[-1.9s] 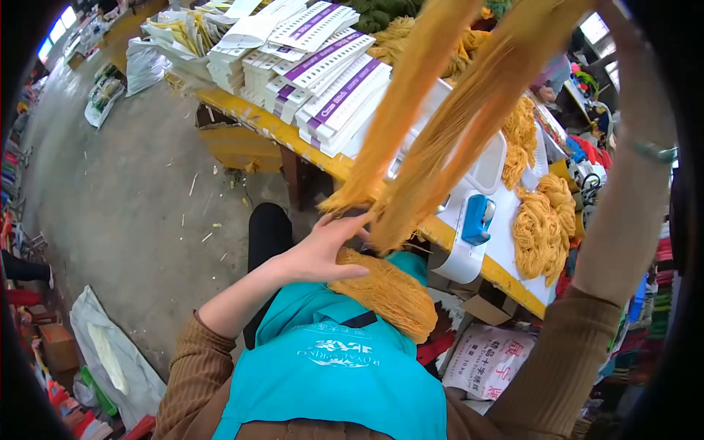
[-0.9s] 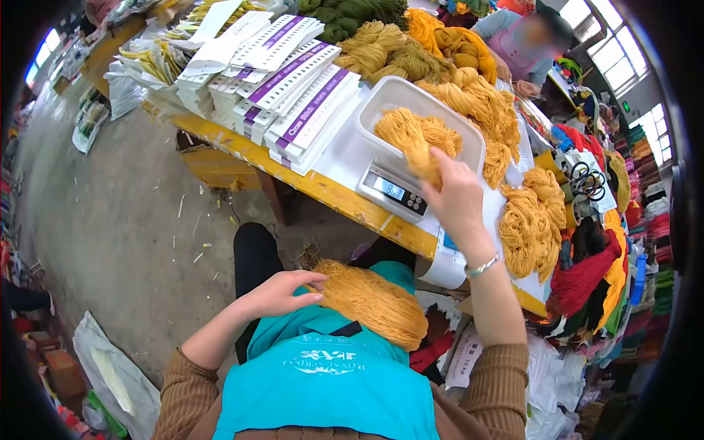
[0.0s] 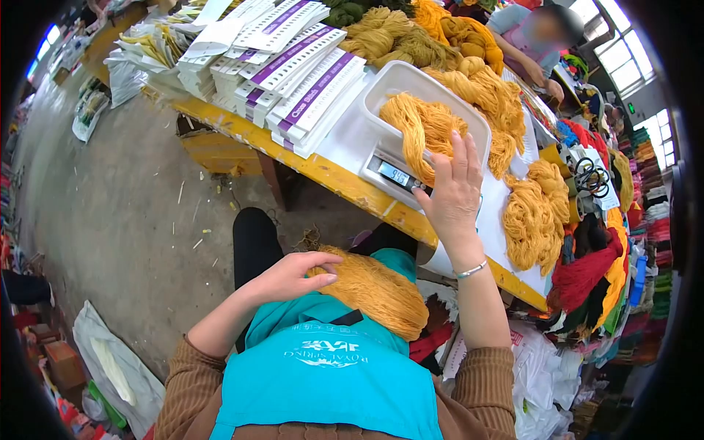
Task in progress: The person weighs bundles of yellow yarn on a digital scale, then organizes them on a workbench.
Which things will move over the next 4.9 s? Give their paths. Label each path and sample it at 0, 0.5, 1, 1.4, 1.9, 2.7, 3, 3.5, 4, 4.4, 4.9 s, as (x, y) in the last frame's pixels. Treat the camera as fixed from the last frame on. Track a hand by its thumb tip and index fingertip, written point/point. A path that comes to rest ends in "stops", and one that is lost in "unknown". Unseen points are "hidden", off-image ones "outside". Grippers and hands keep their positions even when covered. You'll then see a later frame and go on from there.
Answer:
yellow yarn hank: (424, 130) (429, 133) (429, 142) (433, 143) (486, 101) (531, 74) (552, 56) (442, 113) (430, 128) (428, 129) (424, 125)
thin bunch of yellow yarn strands: hidden hidden hidden hidden (326, 158) (170, 302) (163, 333) (181, 311) (195, 285) (190, 282) (197, 275)
left hand: (334, 280)/(340, 261) (398, 190)/(410, 191) (412, 178)/(421, 173) (412, 173)/(422, 175) (261, 151)/(265, 164) (126, 318)/(131, 319) (130, 324)/(134, 321) (142, 304)/(146, 304) (151, 283)/(155, 283) (151, 274)/(154, 274) (155, 269)/(158, 269)
right hand: (421, 189)/(434, 159) (438, 157)/(435, 163) (433, 178)/(421, 176) (430, 181)/(420, 173) (565, 44)/(572, 61) unknown

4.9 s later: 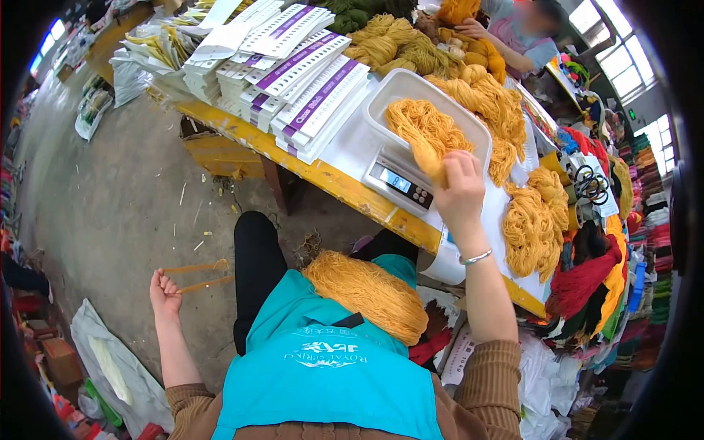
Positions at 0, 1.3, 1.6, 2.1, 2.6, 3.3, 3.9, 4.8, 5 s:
yellow yarn hank: (427, 134) (327, 255) (340, 251) (358, 238) (376, 240) (357, 297) (352, 282) stops
thin bunch of yellow yarn strands: (198, 277) (265, 250) (269, 250) (265, 238) (135, 288) (307, 270) (298, 269) stops
left hand: (156, 270)/(159, 270) (300, 249)/(327, 239) (308, 247)/(329, 239) (245, 232)/(236, 246) (51, 308)/(54, 312) (346, 279)/(350, 301) (336, 273)/(344, 304) unknown
right hand: (441, 172)/(445, 158) (312, 255)/(312, 245) (328, 252)/(329, 248) (364, 241)/(361, 239) (378, 244)/(381, 245) (363, 307)/(362, 287) (456, 234)/(482, 213) (466, 241)/(489, 229) (467, 269)/(470, 268)

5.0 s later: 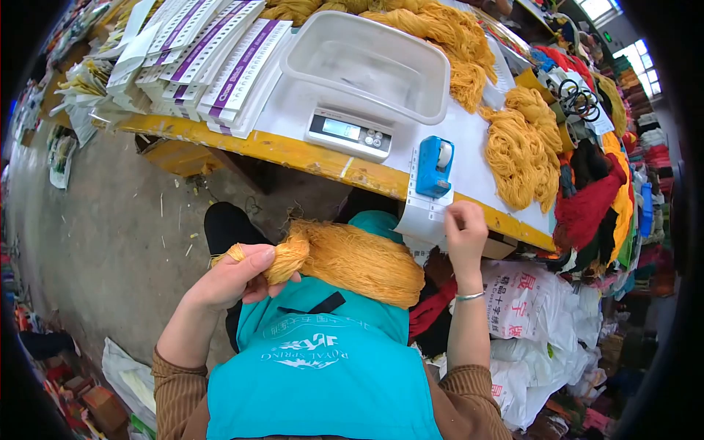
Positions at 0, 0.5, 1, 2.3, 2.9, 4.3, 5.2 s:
yellow yarn hank: (288, 257) (287, 260) hidden (284, 238) (266, 248) (293, 241) (278, 239)
thin bunch of yellow yarn strands: (233, 253) (234, 256) hidden (238, 233) (213, 242) (223, 249) (222, 249)
small white label: hidden hidden hidden (363, 245) (269, 227) (291, 236) (269, 239)
right hand: (450, 212)/(453, 210) (435, 218)/(441, 212) (436, 194)/(449, 177) (367, 244)/(375, 223) (271, 243)/(265, 213) (324, 232)/(319, 208) (445, 168)/(446, 170)

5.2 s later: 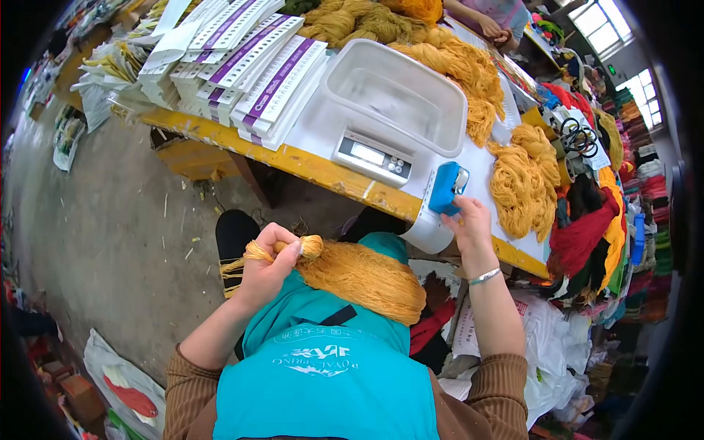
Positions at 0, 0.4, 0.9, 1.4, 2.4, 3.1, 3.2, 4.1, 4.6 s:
yellow yarn hank: (309, 249) (311, 248) (309, 240) (309, 253) (299, 256) (298, 258) (298, 262) (410, 282) (373, 291)
thin bunch of yellow yarn strands: (253, 253) (255, 253) (253, 245) (258, 245) (254, 248) (252, 250) (255, 246) (250, 229) (237, 231)
small white label: (300, 249) (302, 248) (302, 240) (308, 236) hidden hidden hidden (541, 322) hidden
left hand: (298, 247)/(295, 250) (298, 246)/(295, 250) (296, 235)/(295, 239) (303, 225)/(305, 231) (310, 244)/(306, 241) (305, 252)/(297, 247) (306, 248)/(297, 242) (291, 262)/(297, 254) (268, 227)/(283, 226)
right hand: (457, 197)/(457, 199) (460, 201)/(461, 205) (446, 213)/(445, 216) (320, 238)/(317, 235) (317, 236)/(314, 230) (306, 268)/(309, 266) (306, 270)/(309, 263) (556, 329)/(558, 316) (512, 346)/(520, 335)

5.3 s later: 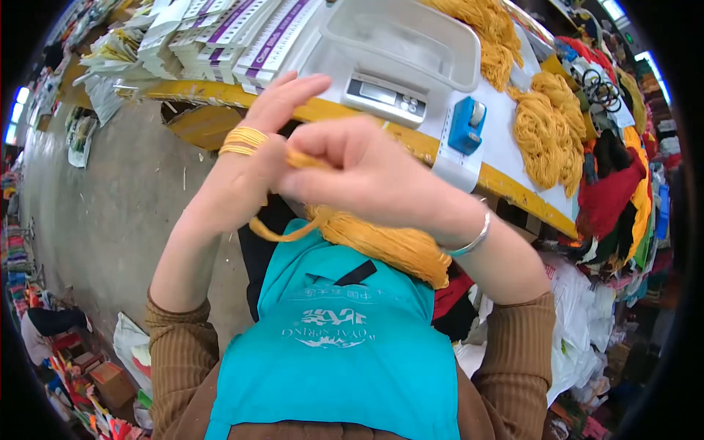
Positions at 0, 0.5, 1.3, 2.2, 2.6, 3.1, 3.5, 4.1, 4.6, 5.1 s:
yellow yarn hank: hidden hidden hidden (487, 289) (435, 260) (409, 243) (407, 250) (412, 256) hidden hidden
thin bunch of yellow yarn strands: (269, 181) outside (408, 47) (408, 52) stops
small white label: hidden hidden hidden (500, 288) (512, 304) (477, 283) (447, 271) (447, 274) hidden hidden
left hand: (302, 141)/(321, 92) (311, 157)/(330, 133) (352, 201)/(358, 194) (464, 309)/(476, 288) (355, 228)/(353, 220) (323, 196)/(311, 209) (349, 218)/(350, 210) (439, 269)/(447, 259) (449, 274)/(461, 260) (311, 216)/(313, 200)

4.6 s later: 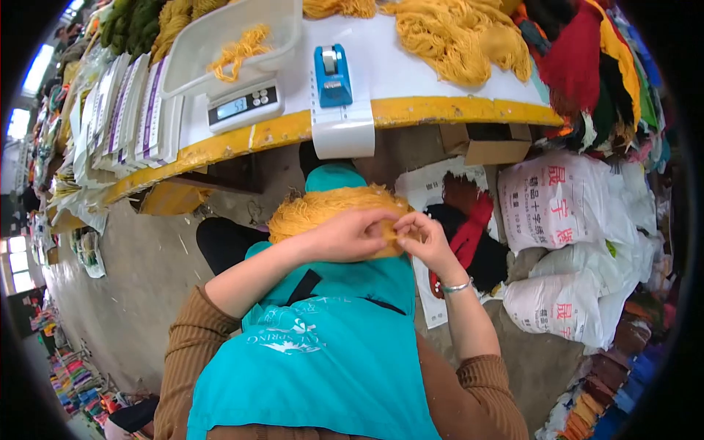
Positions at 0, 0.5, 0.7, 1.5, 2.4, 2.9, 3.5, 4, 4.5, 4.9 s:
large knotted yellow yarn bundle: hidden outside outside outside hidden (131, 244) (137, 234) (123, 241) (98, 241) (77, 217)
left hand: (380, 242)/(395, 219) (231, 243)/(232, 227) (228, 238)/(230, 226) (204, 237)/(206, 227) unknown
right hand: (401, 241)/(399, 229) (404, 75)/(400, 71) outside outside unknown

